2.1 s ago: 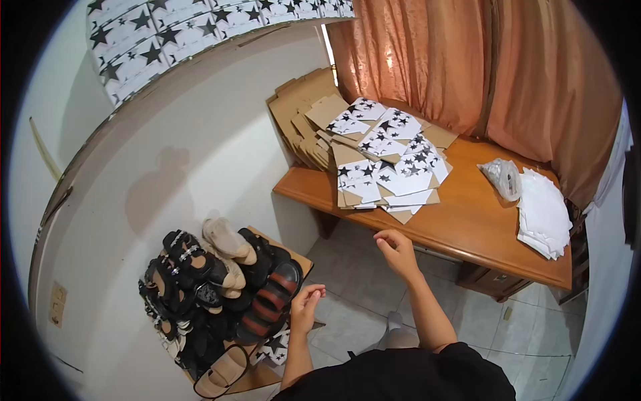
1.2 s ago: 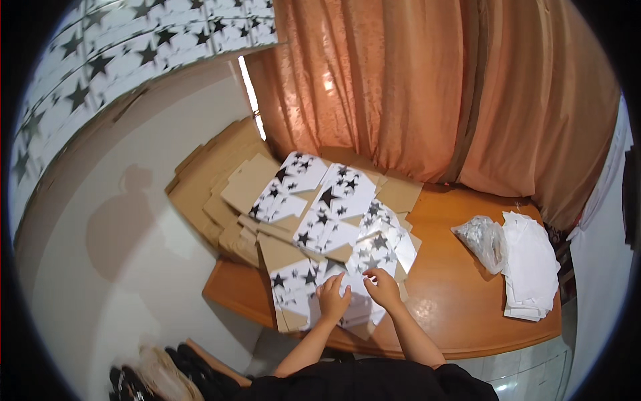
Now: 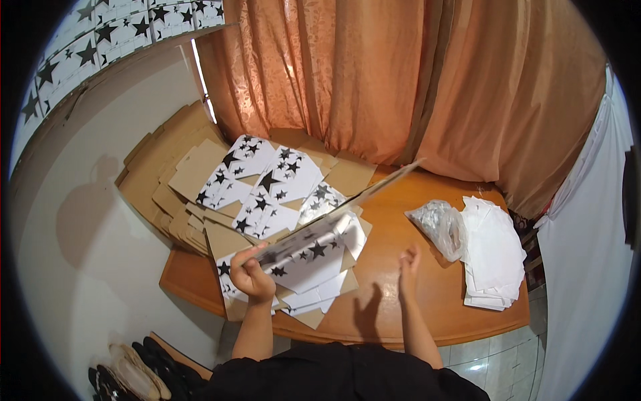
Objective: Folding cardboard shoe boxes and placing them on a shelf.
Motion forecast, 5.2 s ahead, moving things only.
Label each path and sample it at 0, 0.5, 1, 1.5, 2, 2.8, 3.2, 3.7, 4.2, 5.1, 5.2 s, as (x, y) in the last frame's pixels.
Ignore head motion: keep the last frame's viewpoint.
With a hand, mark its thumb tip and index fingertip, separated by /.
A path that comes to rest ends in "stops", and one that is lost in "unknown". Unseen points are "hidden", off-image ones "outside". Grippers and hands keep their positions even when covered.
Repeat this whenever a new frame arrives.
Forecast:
star-patterned cardboard shoe box: (325, 223) (379, 261) (390, 271) (383, 284) (406, 284) (391, 302) (401, 305) stops
left hand: (250, 260)/(251, 250) (275, 255)/(287, 250) (324, 263)/(334, 270) (319, 261)/(335, 265) (361, 255)/(368, 251) (349, 266)/(357, 271) (328, 258)/(339, 249) (366, 311)/(374, 279) (347, 306)/(345, 269) (367, 306)/(372, 282) (366, 306)/(366, 279)
right hand: (401, 255)/(413, 243) (472, 261)/(469, 251) (440, 276)/(429, 276) (422, 292)/(425, 285) (452, 297)/(446, 293) (437, 300)/(437, 297) (467, 300)/(460, 288) (449, 302)/(447, 287) (458, 301)/(451, 288) (446, 301)/(449, 286) (444, 302)/(452, 286)

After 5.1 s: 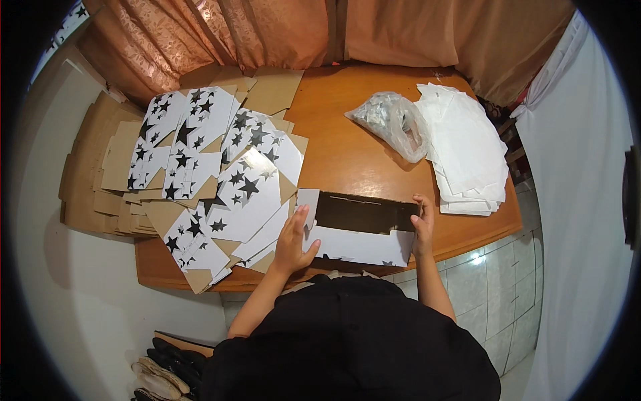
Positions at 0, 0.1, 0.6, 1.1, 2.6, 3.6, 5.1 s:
star-patterned cardboard shoe box: (358, 229) (357, 229) (354, 222) (356, 223) (353, 225) (351, 197) (351, 199)
left hand: (318, 239)/(311, 212) (317, 240)/(304, 210) (327, 235)/(325, 210) (332, 236)/(326, 215) (326, 215)/(305, 189) (278, 202)/(281, 178) (339, 233)/(339, 214)
right hand: (413, 218)/(415, 197) (411, 220)/(419, 198) (388, 216)/(397, 184) (401, 212)/(403, 193) (386, 220)/(397, 201) (442, 201)/(430, 211) (373, 239)/(369, 218)

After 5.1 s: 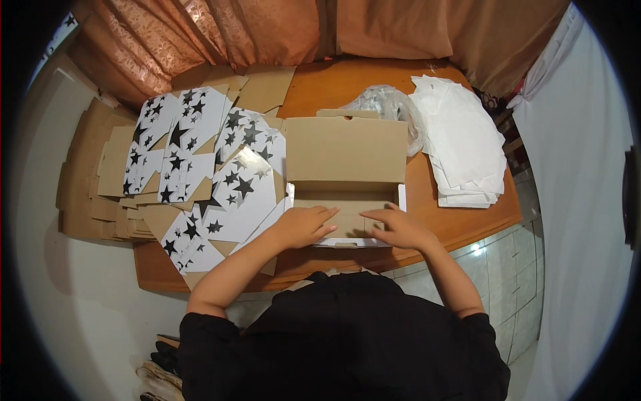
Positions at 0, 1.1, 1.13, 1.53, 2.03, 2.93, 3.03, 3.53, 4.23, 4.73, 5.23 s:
white tissue paper sheet: (460, 137) (460, 137) (460, 137) (460, 137) (460, 137) (463, 141) (464, 142) (486, 135) (344, 169) (325, 185) (347, 202)
left hand: (335, 231)/(335, 211) (340, 235)/(340, 210) (341, 231)/(338, 211) (417, 207)/(405, 203) (452, 213)/(438, 207) (451, 173)/(451, 171) (451, 170)/(451, 167) (467, 98)/(461, 97) (302, 62)/(298, 53) (336, 82)/(333, 76) (364, 212)/(374, 188)
right hand: (371, 235)/(366, 214) (344, 230)/(343, 209) (347, 224)/(346, 203) (438, 180)/(443, 168) (443, 184)/(444, 181) (466, 188)/(468, 178) (468, 191)/(469, 184) (461, 188)/(460, 182) (456, 180)/(469, 132) (382, 225)/(380, 232) (394, 242)/(400, 240)

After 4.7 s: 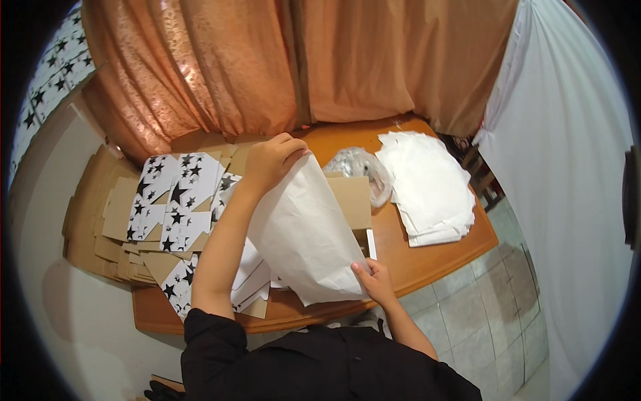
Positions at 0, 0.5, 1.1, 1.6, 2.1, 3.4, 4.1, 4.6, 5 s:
star-patterned cardboard shoe box: (351, 216) (351, 216) (351, 216) (351, 216) (351, 216) (351, 216) (351, 216) (327, 230) (324, 232)
white tissue paper sheet: (306, 236) (327, 251) (333, 255) (323, 259) (319, 225) (328, 246) (331, 265) stops
left hand: (304, 152)/(302, 147) (339, 256)/(346, 235) (337, 262)/(342, 233) (299, 274)/(291, 243) (305, 297)/(286, 251) (318, 238)/(326, 223) (336, 276)/(348, 269) (329, 283)/(326, 277) (321, 266)/(318, 264)
right hand: (354, 264)/(355, 271) (371, 280)/(376, 278) (373, 278)/(375, 265) (358, 259)/(352, 240) (349, 190)/(357, 189) (366, 247)/(371, 249) (375, 253)/(380, 247) (389, 223)/(391, 217) (370, 200)/(371, 195)

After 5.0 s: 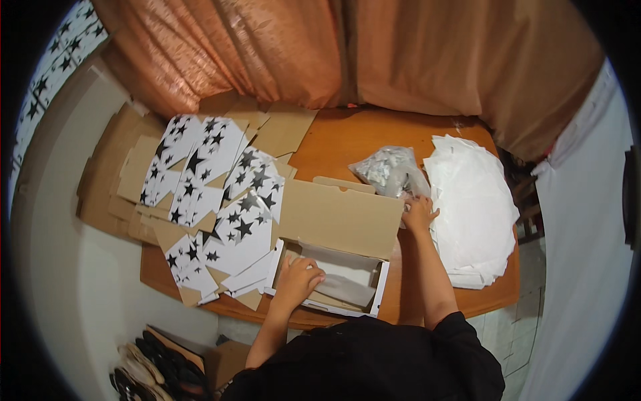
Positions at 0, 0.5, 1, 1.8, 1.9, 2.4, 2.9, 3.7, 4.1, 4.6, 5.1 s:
star-patterned cardboard shoe box: (333, 251) (335, 245) (336, 251) (334, 250) (334, 250) (337, 248) (338, 250) (336, 274) (328, 273) stops
small silica gel packet: hidden hidden (421, 241) (402, 291) (399, 289) (328, 267) (326, 257) hidden hidden hidden hidden
left hand: (323, 280)/(320, 276) (326, 269)/(322, 265) (322, 251)/(328, 243) (320, 263)/(318, 263) (315, 273)/(314, 272) (310, 280)/(319, 277) (307, 280)/(316, 274) (315, 279)/(310, 273) (291, 305)/(291, 294) (312, 308)/(314, 298) (304, 296)/(302, 286)
right hand: (402, 210)/(406, 205) (412, 205)/(415, 198) (413, 237)/(416, 233) (396, 288)/(399, 282) (394, 288)/(397, 280) (346, 276)/(340, 261) (408, 213)/(423, 204) (389, 283)/(385, 278) (361, 305)/(376, 290) (352, 305)/(374, 287) (355, 306)/(364, 294)

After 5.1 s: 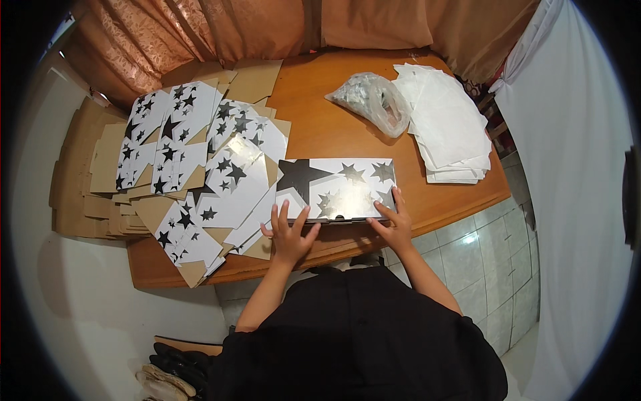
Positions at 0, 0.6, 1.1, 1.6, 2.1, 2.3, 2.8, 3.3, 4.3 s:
left hand: (316, 226)/(312, 214) (316, 220)/(314, 209) (317, 219)/(314, 208) (316, 220)/(314, 209) (317, 216)/(314, 205) (316, 220)/(313, 211) (325, 229)/(297, 223) (343, 216)/(331, 210) unknown
right hand: (371, 220)/(376, 204) (354, 221)/(353, 214) (346, 230)/(341, 220) (347, 225)/(341, 217) (348, 215)/(348, 204) (364, 216)/(366, 203) (393, 154)/(392, 143) (378, 182)/(376, 163) unknown

